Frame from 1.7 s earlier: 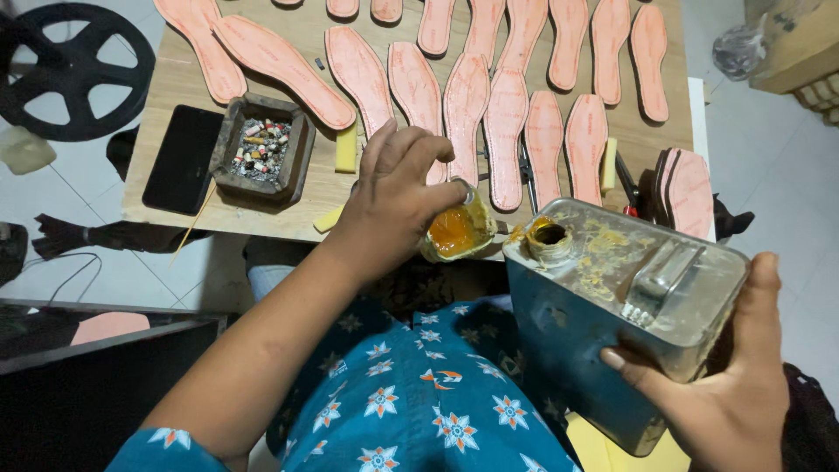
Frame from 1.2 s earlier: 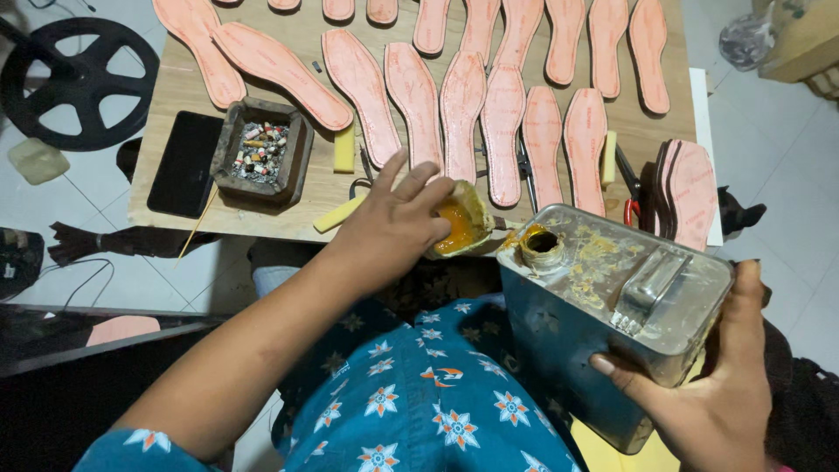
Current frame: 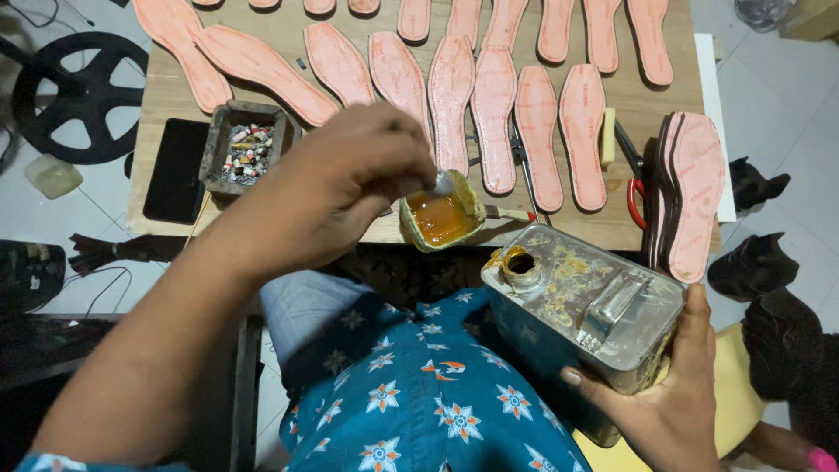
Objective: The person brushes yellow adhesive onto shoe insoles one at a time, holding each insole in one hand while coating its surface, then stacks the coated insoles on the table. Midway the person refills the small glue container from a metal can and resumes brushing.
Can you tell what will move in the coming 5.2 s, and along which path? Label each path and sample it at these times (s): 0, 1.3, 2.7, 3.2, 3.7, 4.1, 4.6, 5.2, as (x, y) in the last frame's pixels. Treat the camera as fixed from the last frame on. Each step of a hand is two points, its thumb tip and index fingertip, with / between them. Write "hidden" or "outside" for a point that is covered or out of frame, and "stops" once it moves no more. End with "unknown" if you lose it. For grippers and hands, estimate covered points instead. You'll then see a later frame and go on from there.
metal glue can: (581, 325) (642, 388) hidden hidden hidden hidden hidden hidden
small metal cap: (443, 185) (620, 343) hidden hidden hidden hidden hidden hidden
left hand: (410, 193)/(424, 184) (587, 361)/(618, 346) (293, 282)/(310, 277) (342, 270)/(351, 269) (370, 279)/(378, 267) (487, 293)/(495, 246) (485, 324)/(494, 274) (446, 300)/(459, 264)
right hand: (567, 375)/(694, 276) outside/(681, 366) (615, 319)/(620, 324) unknown

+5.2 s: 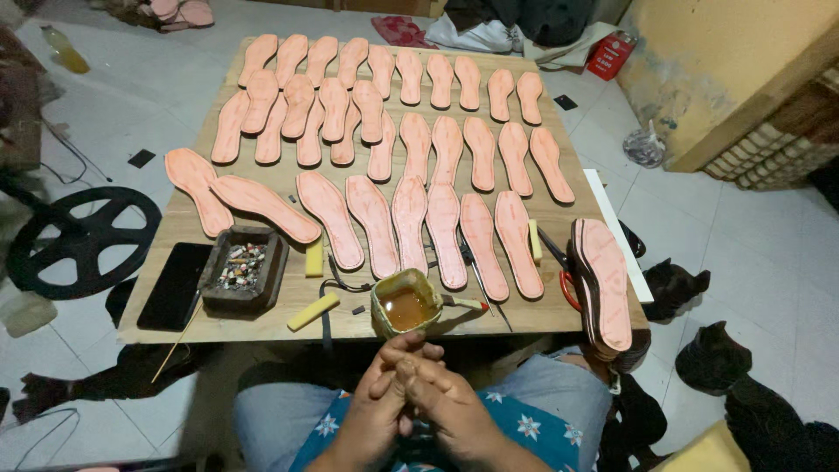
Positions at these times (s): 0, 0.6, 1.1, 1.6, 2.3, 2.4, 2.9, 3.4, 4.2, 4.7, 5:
left hand: (408, 365)/(419, 338) (410, 366)/(411, 322) (419, 349)/(420, 323) (428, 341)/(436, 325) (458, 408)/(468, 373) (458, 404)/(466, 378) (461, 383)/(482, 369) (459, 382)/(456, 333) (466, 398)/(456, 324) (399, 359)/(392, 382) (423, 363)/(427, 354)
right hand: (417, 378)/(387, 365) (422, 362)/(390, 366) (426, 359)/(420, 340) (448, 350)/(441, 351) (476, 382)/(429, 411) (469, 381)/(424, 412) (477, 379)/(444, 426) (476, 388)/(445, 371) (464, 375)/(460, 410) (602, 319)/(601, 318) (572, 329)/(638, 296)

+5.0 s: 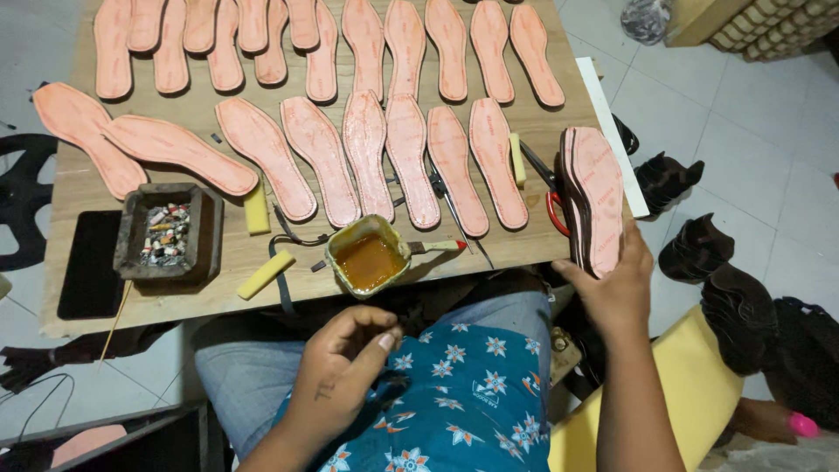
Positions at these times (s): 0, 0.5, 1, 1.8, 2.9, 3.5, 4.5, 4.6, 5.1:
red-tipped glue brush: (438, 245) (438, 245) (438, 245) (438, 262) (367, 249) (445, 243) (423, 224) (421, 239) (388, 294)
stack of pink insoles: (590, 202) (610, 183) (250, 306) (289, 319) (278, 326) (287, 322) (305, 325) (296, 323) (286, 321)
single pink insole: (600, 199) (626, 179) (262, 303) (296, 315) (287, 323) (301, 319) (322, 324) (313, 324) (301, 320)
left hand: (388, 340)/(393, 327) (388, 337)/(396, 342) (302, 321)/(314, 294) (312, 331)/(329, 297) (288, 340)/(300, 305) (299, 352)/(296, 294) (308, 366)/(318, 301) (299, 366)/(314, 303) (287, 354)/(298, 287)
right hand: (560, 265)/(637, 222) (619, 250)/(653, 225) (450, 270)/(434, 276) (458, 239)/(441, 257) (361, 259)/(366, 247) (435, 243)/(430, 238) (405, 233)/(410, 211) (405, 241)/(404, 224) (378, 312)/(372, 297)

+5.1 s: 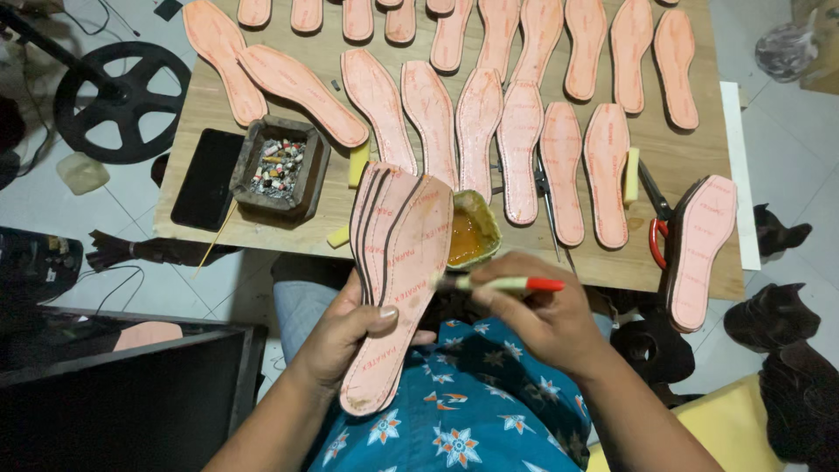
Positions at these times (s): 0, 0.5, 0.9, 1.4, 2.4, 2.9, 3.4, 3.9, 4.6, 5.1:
red-tipped glue brush: (502, 283) (475, 223) (530, 250) (531, 240) (486, 308) (482, 332) (492, 229) (481, 224) (531, 255) (549, 245)
stack of pink insoles: (388, 281) (364, 267) (365, 256) (399, 247) (358, 201) (368, 217) (349, 235) (355, 250) (376, 244) (385, 250)
single pink insole: (406, 285) (386, 264) (390, 253) (426, 245) (386, 197) (399, 211) (373, 231) (378, 244) (401, 237) (412, 246)
left hand: (391, 313)/(403, 251) (371, 291)/(375, 234) (375, 290)/(374, 226) (411, 289)/(414, 225) (393, 238)/(376, 186) (395, 247)/(389, 199) (358, 262)/(364, 214) (360, 271)/(370, 224) (379, 274)/(386, 224) (381, 283)/(395, 223)
right hand: (486, 298)/(482, 282) (462, 235)/(473, 220) (518, 260)/(518, 251) (516, 247)/(512, 234) (467, 321)/(466, 305) (466, 349)/(454, 329) (479, 238)/(483, 225) (469, 234)/(472, 220) (517, 266)/(517, 250) (550, 241)/(534, 244)

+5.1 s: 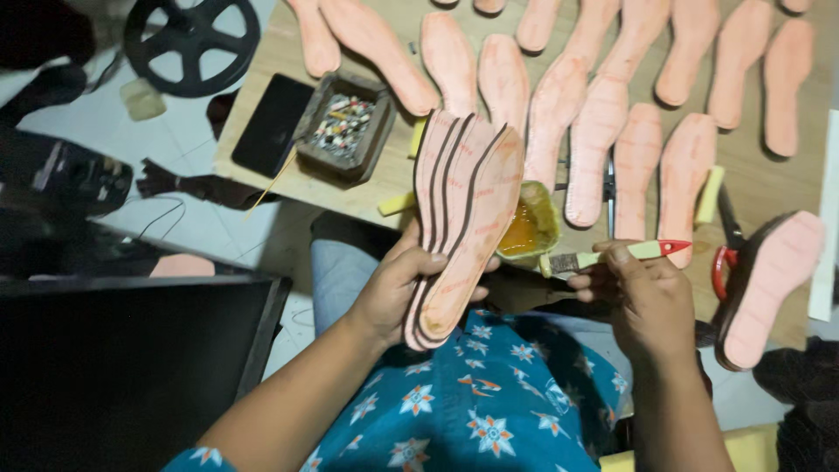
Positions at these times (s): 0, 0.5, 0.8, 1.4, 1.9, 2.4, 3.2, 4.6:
red-tipped glue brush: (616, 254) (608, 212) (612, 212) (539, 290) (586, 220) (601, 219) (526, 323) (612, 248)
stack of pink insoles: (450, 228) (475, 247) (474, 246) (470, 216) (478, 236) (472, 242) (460, 212) (428, 251)
single pink insole: (478, 229) (490, 257) (485, 258) (487, 225) (488, 245) (476, 251) (468, 217) (436, 245)
left hand: (442, 262)/(463, 202) (460, 291)/(488, 229) (456, 291)/(487, 231) (454, 240)/(479, 193) (457, 280)/(487, 214) (447, 286)/(481, 225) (447, 247)/(476, 188) (384, 274)/(451, 230)
right hand: (618, 250)/(598, 250) (603, 209)/(590, 199) (596, 214)/(596, 197) (522, 302)/(519, 281) (563, 228)/(568, 207) (579, 218)/(584, 200) (497, 325)/(503, 309) (596, 247)/(590, 233)

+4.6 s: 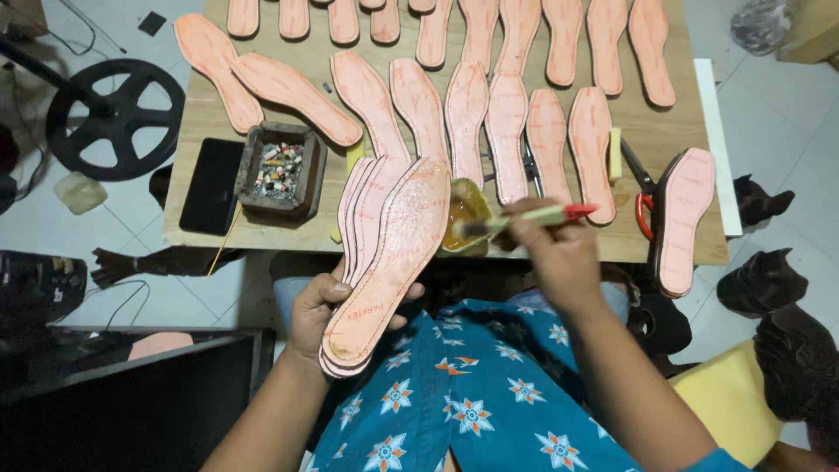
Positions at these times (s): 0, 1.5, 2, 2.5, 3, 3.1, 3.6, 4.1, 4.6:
red-tipped glue brush: (528, 219) (527, 142) outside (489, 22) (492, 177) (487, 198) (517, 204) (539, 180) (553, 166)
stack of pink insoles: (374, 262) (350, 201) (302, 208) (310, 224) (348, 233) (351, 241) (350, 247) (420, 244) (420, 243)
single pink insole: (397, 258) (451, 78) outside outside stops
left hand: (338, 292)/(392, 239) (372, 210)/(383, 192) (342, 225)/(337, 200) (342, 242)/(340, 217) (354, 238)/(374, 223) (359, 246)/(377, 228) (356, 264)/(352, 221) (424, 275)/(429, 232) (419, 274)/(428, 227)
right hand: (514, 221)/(509, 211) (510, 125)/(503, 127) outside outside (494, 184)/(486, 167) (480, 208)/(480, 193) (511, 215)/(510, 198) (526, 192)/(527, 168) (538, 163)/(536, 154)

